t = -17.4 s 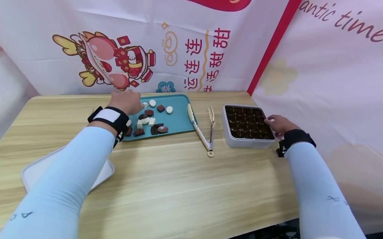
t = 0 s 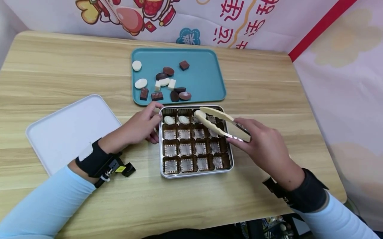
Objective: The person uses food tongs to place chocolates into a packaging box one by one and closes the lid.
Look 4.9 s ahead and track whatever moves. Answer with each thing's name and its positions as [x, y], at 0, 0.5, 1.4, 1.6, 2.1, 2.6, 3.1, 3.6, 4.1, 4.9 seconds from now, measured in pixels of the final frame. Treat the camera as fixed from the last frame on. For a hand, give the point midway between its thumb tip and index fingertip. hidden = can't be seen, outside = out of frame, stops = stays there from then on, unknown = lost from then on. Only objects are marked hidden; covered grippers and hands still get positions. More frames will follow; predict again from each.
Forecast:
cream-tipped food tongs: [230, 128] [224, 128] [220, 97] [206, 87] [202, 85] [196, 83] [212, 80] [208, 79] [238, 82] [245, 107]
white rectangular chocolate: [172, 84] [172, 84] [172, 84] [172, 84] [172, 84] [172, 82] [182, 77] [184, 77] [203, 84] [211, 115]
right hand: [228, 130] [222, 129] [215, 99] [201, 89] [198, 88] [192, 89] [207, 84] [202, 81] [229, 88] [235, 112]

